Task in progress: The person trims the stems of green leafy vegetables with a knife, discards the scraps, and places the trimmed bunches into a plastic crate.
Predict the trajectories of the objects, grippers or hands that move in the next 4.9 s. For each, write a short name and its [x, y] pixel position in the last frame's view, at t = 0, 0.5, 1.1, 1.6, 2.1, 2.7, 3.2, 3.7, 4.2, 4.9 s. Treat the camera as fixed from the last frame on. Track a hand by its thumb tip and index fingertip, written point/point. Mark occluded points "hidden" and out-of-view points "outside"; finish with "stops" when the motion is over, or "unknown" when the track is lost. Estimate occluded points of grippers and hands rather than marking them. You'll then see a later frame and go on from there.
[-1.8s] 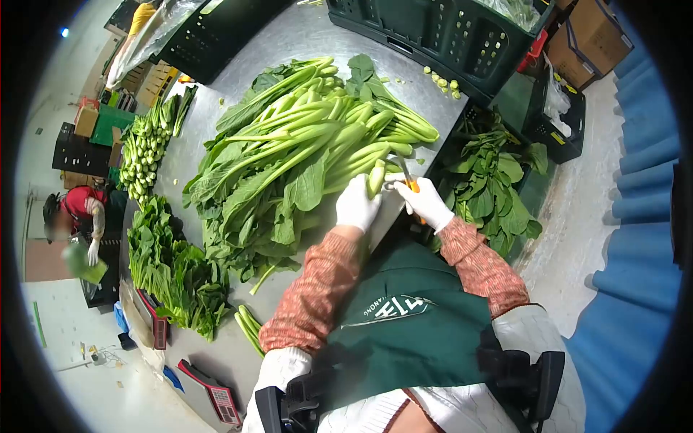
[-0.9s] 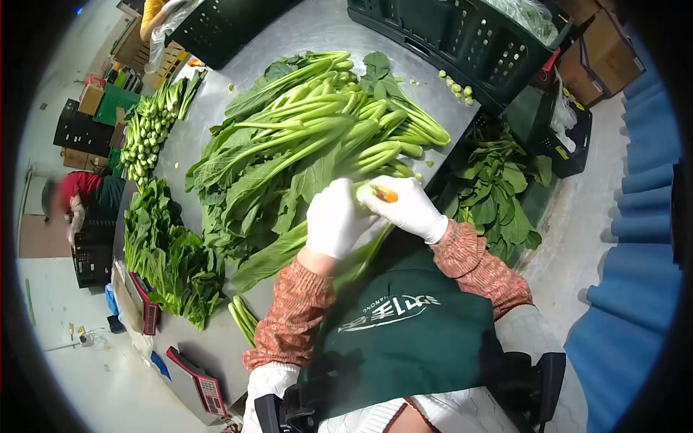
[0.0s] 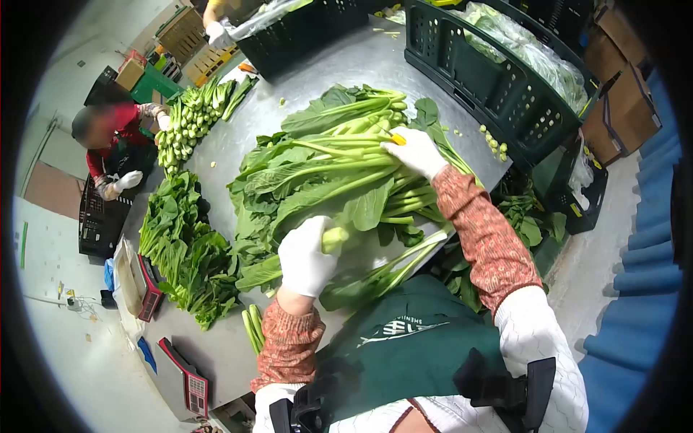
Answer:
orange-handled knife: [396, 139] [444, 142] [401, 242] [401, 230] [386, 243] [425, 218] [444, 210] [362, 194] [362, 256] [425, 223]
leafy green vegetable stalk: [298, 254] [282, 267] [316, 274] [325, 264] [324, 270] [227, 300] [173, 351] [245, 341] stops
leafy green vegetable stalk: [330, 157] [311, 146] [351, 251] [358, 243] [341, 260] [221, 279] [173, 347] [251, 339] stops
leafy green vegetable stalk: hidden hidden hidden hidden hidden hidden hidden [300, 209] [335, 238] [366, 251]
left hand: [332, 236]/[331, 226] [317, 241]/[312, 230] [357, 258]/[349, 231] [363, 253]/[353, 226] [344, 271]/[348, 246] [162, 300]/[167, 285] [157, 328]/[154, 332] [232, 304]/[216, 310] [236, 264]/[220, 254] [314, 258]/[301, 236]
right hand: [383, 146]/[390, 135] [401, 147]/[402, 129] [389, 239]/[383, 222] [372, 251]/[374, 228] [361, 250]/[348, 232] [412, 223]/[415, 203] [427, 211]/[426, 197] [347, 195]/[344, 171] [356, 263]/[348, 245] [402, 221]/[410, 222]

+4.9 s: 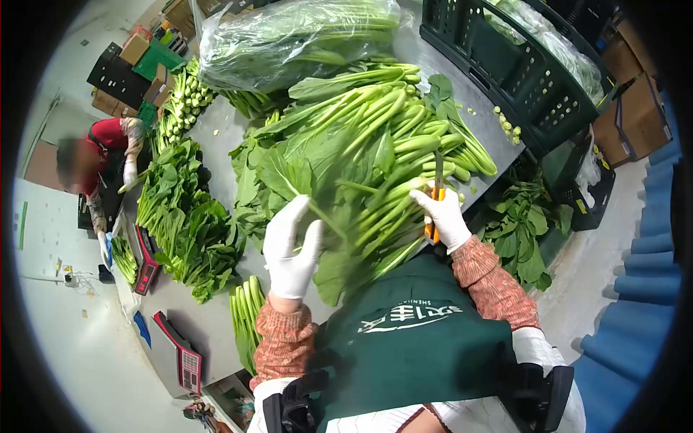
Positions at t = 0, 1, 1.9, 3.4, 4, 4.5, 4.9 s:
orange-handled knife: [437, 197] [431, 196] [401, 116] [413, 172] [415, 173] [407, 175] [419, 178]
leafy green vegetable stalk: [374, 222] [349, 233] [187, 314] [282, 330] [282, 330] hidden hidden
handful of loose green leaves: hidden [303, 148] [303, 148] [316, 119] [317, 32] [521, 109] [518, 225]
leafy green vegetable stalk: hidden hidden hidden [382, 182] [387, 184] [374, 222] [382, 210]
left hand: [318, 225]/[306, 200] [370, 241]/[374, 207] [109, 334]/[103, 309] [308, 119]/[305, 109] outside [605, 80]/[597, 67] [543, 198]/[535, 169]
right hand: [414, 192]/[421, 194] [403, 221]/[385, 174] [380, 121]/[388, 113] [400, 174]/[405, 171] [403, 175]/[406, 174] [401, 174]/[401, 172] [411, 183]/[408, 180]

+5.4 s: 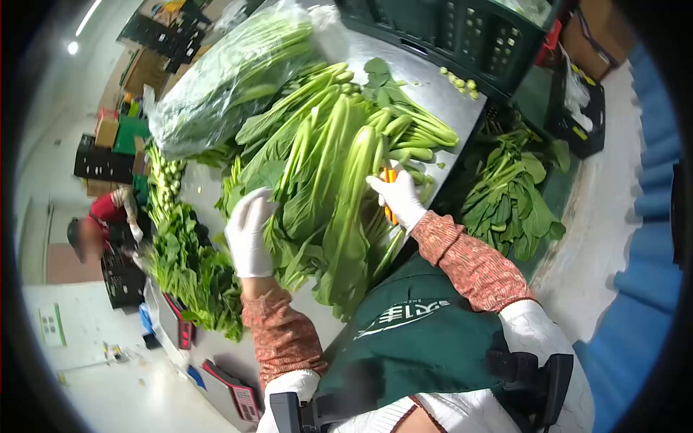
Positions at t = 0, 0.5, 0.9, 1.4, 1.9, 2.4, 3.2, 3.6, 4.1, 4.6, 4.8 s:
orange-handled knife: [390, 182] [399, 197] [404, 163] [392, 194] [357, 214] [371, 201] [413, 200] [421, 199] [415, 197] stops
leafy green vegetable stalk: [352, 211] [348, 214] [353, 204] [343, 233] [319, 251] [300, 264] [220, 311] [217, 365] [263, 358] stops
left hand: [258, 200]/[265, 191] [359, 189]/[343, 168] [365, 193]/[350, 170] [362, 219]/[347, 192] [346, 233]/[314, 206] [320, 254]/[314, 227] [160, 326]/[166, 310] [214, 350]/[197, 346] [267, 337]/[247, 341] [270, 300]/[264, 300] [282, 283]/[269, 282]
right hand: [368, 179]/[376, 170] [376, 190]/[384, 184] [380, 165]/[393, 164] [387, 194]/[376, 173] [330, 231]/[336, 209] [349, 225]/[331, 212] [397, 204]/[398, 193] [403, 203]/[403, 194] [397, 199]/[398, 192] [390, 200]/[388, 192] [392, 198]/[392, 189]

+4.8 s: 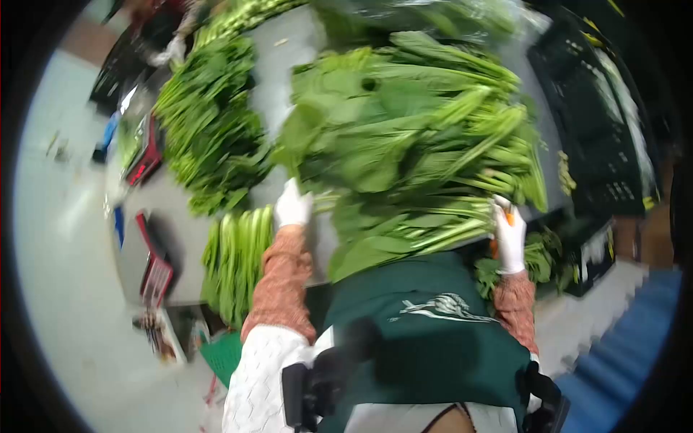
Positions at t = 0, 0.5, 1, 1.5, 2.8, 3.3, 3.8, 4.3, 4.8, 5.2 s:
orange-handled knife: [508, 219] [528, 213] [524, 130] [521, 199] [513, 217] [531, 197] [539, 172] [499, 201] [519, 219] [485, 219]
leafy green vegetable stalk: [471, 157] [471, 157] [473, 145] [473, 185] [424, 221] [422, 141] [402, 186] [416, 191] [416, 204] [410, 218]
leafy green vegetable stalk: hidden hidden hidden hidden [511, 165] [511, 165] [479, 183] [449, 192] [458, 216] [442, 216]
left hand: [310, 192]/[294, 179] [321, 231]/[319, 212] [489, 180]/[497, 163] [510, 193]/[502, 168] [462, 228]/[474, 205] [446, 121]/[438, 106] [452, 192]/[461, 165] [465, 202]/[464, 181] [463, 233]/[468, 213] [453, 221]/[465, 207]
right hand: [496, 208]/[496, 200] [523, 201]/[521, 194] [513, 126]/[515, 124] [517, 197]/[522, 176] [489, 224]/[490, 215] [520, 188]/[524, 174] [523, 166]/[511, 160] [499, 195]/[501, 172] [495, 227]/[487, 198] [473, 223]/[476, 213]

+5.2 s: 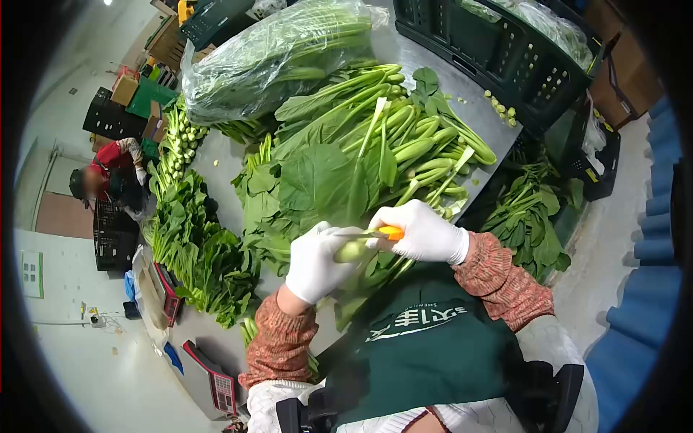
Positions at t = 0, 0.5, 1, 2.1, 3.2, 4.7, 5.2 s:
orange-handled knife: [384, 233] [422, 103] [403, 124] [407, 171] [348, 164] [412, 153] [395, 192]
leafy green vegetable stalk: [346, 260] [229, 265] [224, 245] [335, 230] [296, 234] [238, 346] [251, 346]
leafy green vegetable stalk: [355, 249] [231, 255] [229, 237] [342, 215] [307, 229] [240, 342] [255, 342]
leafy green vegetable stalk: [374, 152] [378, 144] [361, 185] [353, 209] [310, 234] [243, 341] [259, 340]
left hand: [362, 250]/[361, 234] [190, 248]/[175, 233] [233, 226]/[225, 213] [341, 208]/[335, 188] [309, 213]/[299, 186] [239, 319]/[224, 322] [256, 324]/[231, 330]
right hand: [370, 245]/[376, 232] [409, 104]/[415, 112] [391, 146]/[393, 134] [411, 175]/[406, 165] [313, 192]/[317, 165] [390, 154]/[388, 146] [377, 196]/[372, 192]

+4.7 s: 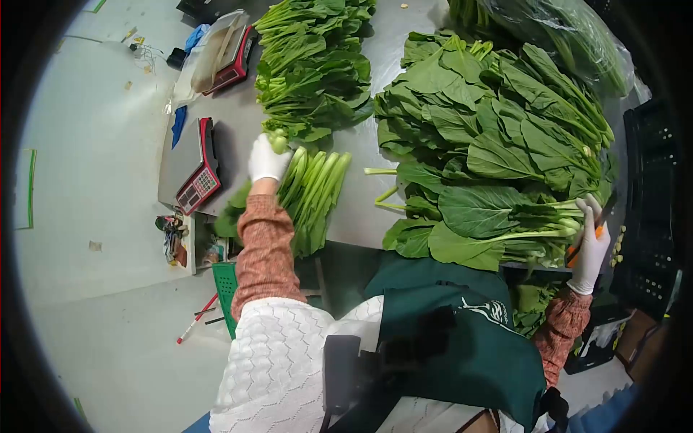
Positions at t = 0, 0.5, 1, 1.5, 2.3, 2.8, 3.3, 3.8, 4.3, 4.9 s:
orange-handled knife: [599, 228] [567, 235] [442, 228] [332, 192] [194, 65] [280, 54] [350, 207] [464, 289] [493, 285] [533, 348]
leafy green vegetable stalk: [260, 173] [272, 183] [269, 195] hidden hidden hidden hidden hidden hidden hidden
leafy green vegetable stalk: [265, 171] [280, 183] [275, 196] hidden hidden hidden hidden hidden hidden hidden
leafy green vegetable stalk: [270, 173] [285, 185] [282, 197] hidden hidden hidden hidden hidden hidden hidden
bundle of trimmed greens: [306, 198] [306, 198] [289, 207] [281, 195] [202, 82] [284, 87] [300, 84] stops
pile of leaf and stem scraps: [482, 225] [482, 225] [482, 225] [482, 225] [482, 225] [482, 225] [482, 225] [482, 225] [501, 231] [531, 297]
left hand: [289, 150]/[269, 139] [303, 170]/[267, 152] [255, 207]/[238, 198] [281, 164]/[278, 173] [196, 87]/[211, 76] [272, 87]/[283, 90] [277, 115]/[295, 111] [409, 239]/[414, 177] [463, 275]/[473, 251] [508, 332]/[518, 332]
right hand: [591, 208]/[590, 196] [555, 219]/[551, 207] [422, 222]/[412, 218] [317, 185]/[323, 191] [190, 78]/[191, 59] [273, 58]/[272, 46] [337, 205]/[345, 188] [461, 277]/[480, 276] [498, 269]/[493, 268] [535, 336]/[532, 332]

